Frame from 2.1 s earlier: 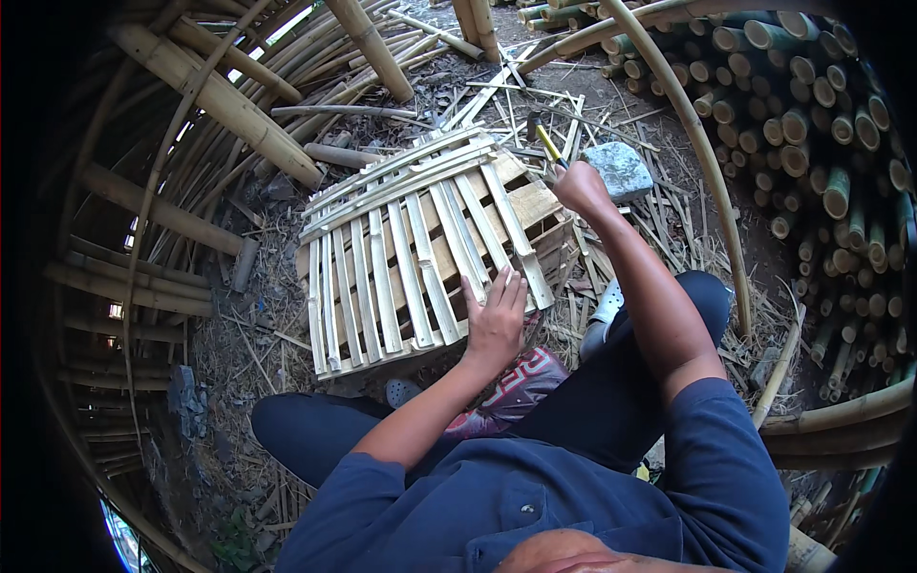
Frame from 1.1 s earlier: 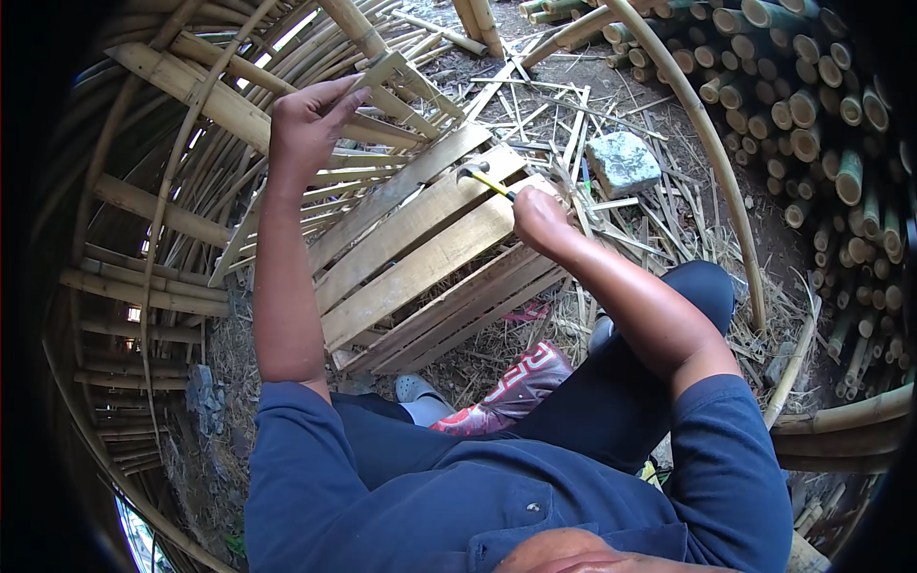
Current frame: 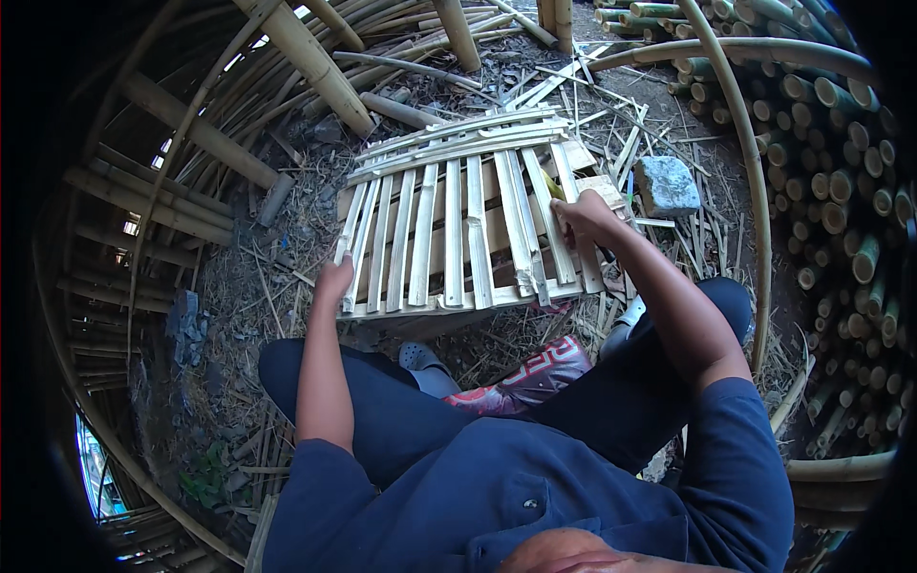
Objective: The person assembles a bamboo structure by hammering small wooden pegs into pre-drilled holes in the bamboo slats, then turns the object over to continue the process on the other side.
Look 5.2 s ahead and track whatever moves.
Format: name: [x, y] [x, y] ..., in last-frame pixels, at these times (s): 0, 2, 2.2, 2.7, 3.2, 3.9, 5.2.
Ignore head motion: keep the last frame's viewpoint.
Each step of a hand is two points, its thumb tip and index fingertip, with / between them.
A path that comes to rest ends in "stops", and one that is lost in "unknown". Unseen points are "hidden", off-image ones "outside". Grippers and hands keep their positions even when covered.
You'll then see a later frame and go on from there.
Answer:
bamboo slat panel: [456, 222] [432, 150] [420, 94] [442, 84] [476, 112] [419, 58] [424, 136]
yellow and black claw hammer: [556, 192] [636, 262] [637, 248] [621, 242] [617, 245] [612, 243] [655, 239]
left hand: [349, 247]/[334, 254] [403, 164]/[408, 142] [366, 54]/[369, 45] outside [472, 124]/[470, 101] [390, 11]/outside [304, 71]/[301, 80]
right hand: [556, 202]/[570, 223] [678, 270]/[687, 267] [666, 256]/[669, 252] [648, 250]/[656, 244] [644, 249]/[648, 242] [639, 241]/[643, 239] [676, 250]/[686, 247]

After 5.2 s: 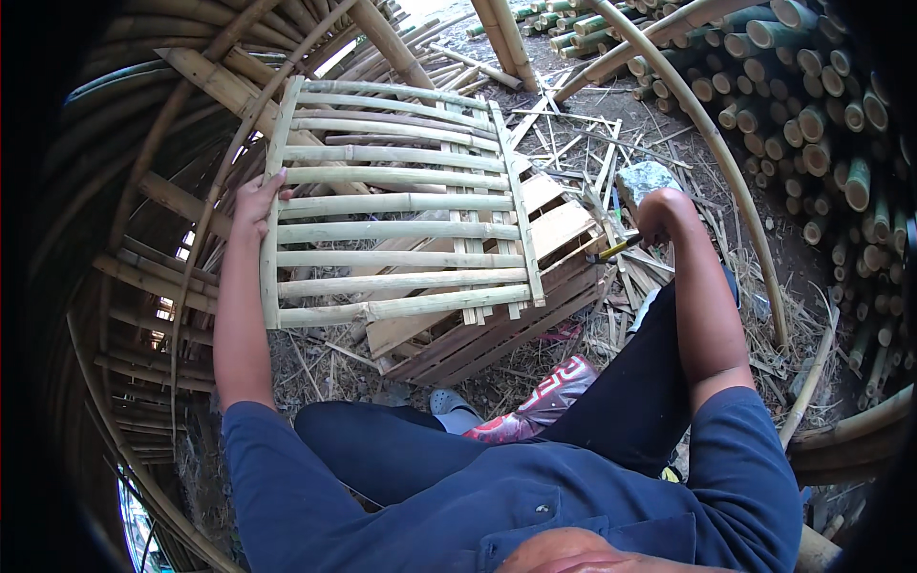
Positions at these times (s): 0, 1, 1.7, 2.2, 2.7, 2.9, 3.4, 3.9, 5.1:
bamboo slat panel: [398, 208] [443, 284] [441, 286] [445, 287] [448, 292] [442, 295] [434, 293] [441, 281] [431, 261]
yellow and black claw hammer: [625, 245] [496, 191] [490, 185] [497, 187] [458, 275] [453, 283] stops
left hand: [287, 171]/[287, 178] [347, 319]/[352, 320] [339, 333]/[355, 346] [344, 335]/[355, 343] [352, 336]/[360, 336] [354, 337]/[361, 338] [354, 337]/[356, 335] [360, 322]/[362, 318] [467, 336]/[474, 287]
right hand: [648, 249]/[657, 243] [532, 223]/[545, 222] [508, 212]/[527, 218] [515, 210]/[543, 215] [481, 277]/[496, 262] [503, 233]/[520, 215] [519, 243]/[544, 247] [540, 228]/[565, 230] [466, 241]/[426, 271]

